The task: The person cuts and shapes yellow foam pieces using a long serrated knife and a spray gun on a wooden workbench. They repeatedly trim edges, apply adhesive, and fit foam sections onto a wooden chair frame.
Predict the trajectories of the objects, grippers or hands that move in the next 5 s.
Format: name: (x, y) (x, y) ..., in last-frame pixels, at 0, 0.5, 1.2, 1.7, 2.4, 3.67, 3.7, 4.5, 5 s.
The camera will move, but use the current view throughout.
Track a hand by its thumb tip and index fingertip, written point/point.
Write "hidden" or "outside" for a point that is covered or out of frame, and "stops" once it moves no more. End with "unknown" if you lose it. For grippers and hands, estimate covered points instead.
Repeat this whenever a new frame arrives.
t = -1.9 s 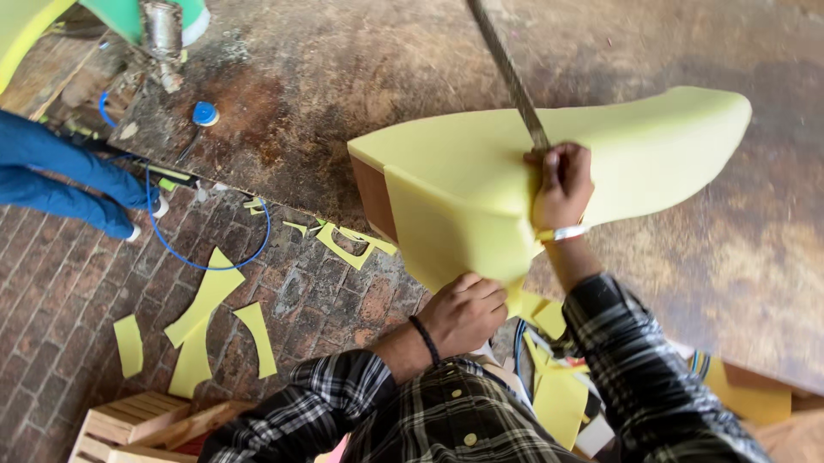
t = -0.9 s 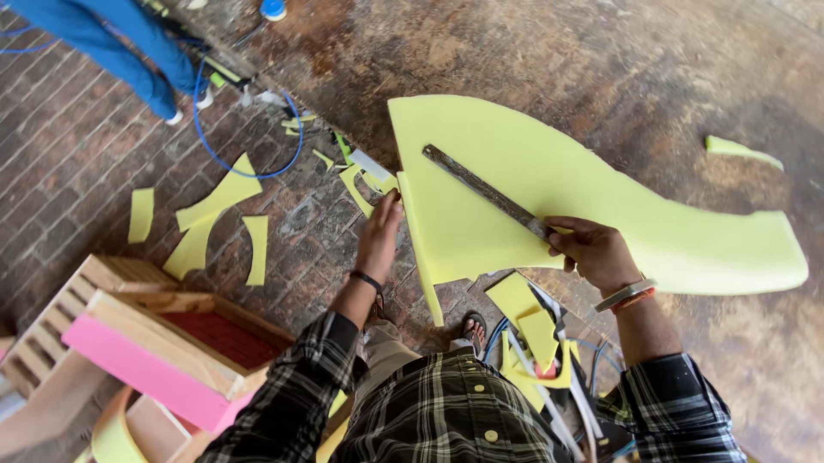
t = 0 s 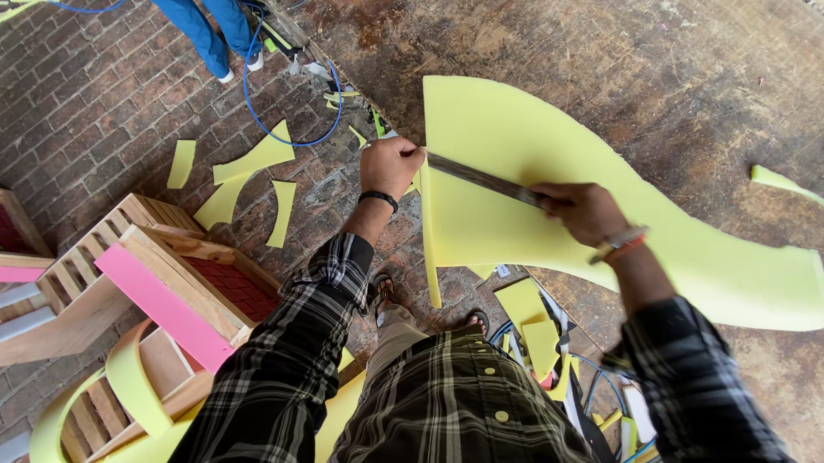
yellow foam-covered chair arm piece: (586, 206) (583, 196) (579, 191) (586, 202) (630, 176) (632, 217) (633, 212) (594, 202) (591, 200)
long serrated knife: (487, 180) (478, 194) (471, 216) (502, 228) (594, 103) (660, 152) (666, 149) (614, 143) (614, 105)
left hand: (423, 150)/(416, 155) (419, 140)/(414, 144) (411, 142)/(407, 146) (456, 284)/(428, 239) (533, 113)/(505, 107) (675, 54)/(650, 33) (683, 57)/(658, 30) outside outside
right hand: (550, 208)/(541, 192) (544, 217)/(529, 200) (553, 230)/(534, 217) (582, 244)/(570, 234) (674, 135)/(655, 124) (641, 169)/(633, 174) (638, 168)/(630, 172) (641, 209)/(624, 186) (630, 181)/(615, 158)

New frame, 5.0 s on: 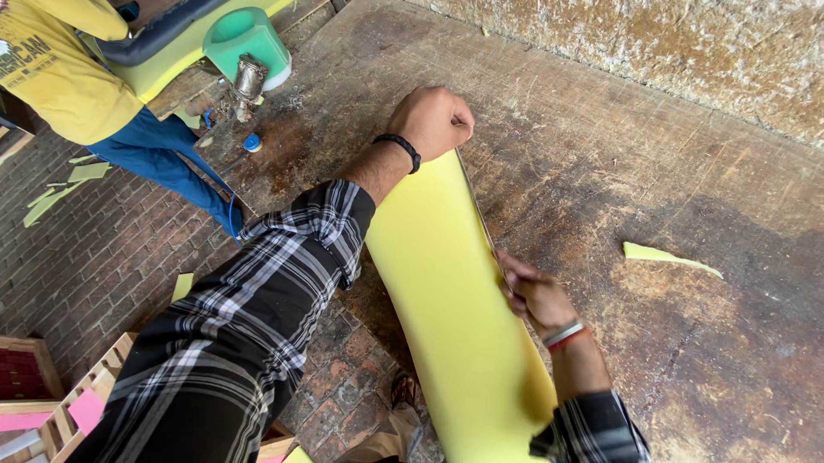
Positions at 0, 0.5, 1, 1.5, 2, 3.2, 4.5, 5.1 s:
yellow foam-covered chair arm piece: (457, 309) (458, 314) (454, 313) (453, 307) (453, 318) (504, 323) (535, 361) (490, 313)
long serrated knife: (479, 212) (475, 208) (465, 226) (449, 211) (432, 192) (446, 232) outside (723, 370)
left hand: (464, 129)/(470, 127) (465, 131)/(470, 130) (467, 130)/(472, 132) (410, 177)/(418, 143) (378, 179)/(373, 163) (408, 218)/(410, 192) (384, 290)/(399, 242) (417, 183)/(390, 196)
right hand: (512, 279)/(498, 257) (499, 274)/(490, 250) (490, 285)/(482, 254) (472, 278)/(472, 253) (458, 282)/(458, 255) (461, 317)/(463, 289) outside (770, 429)/(769, 424)

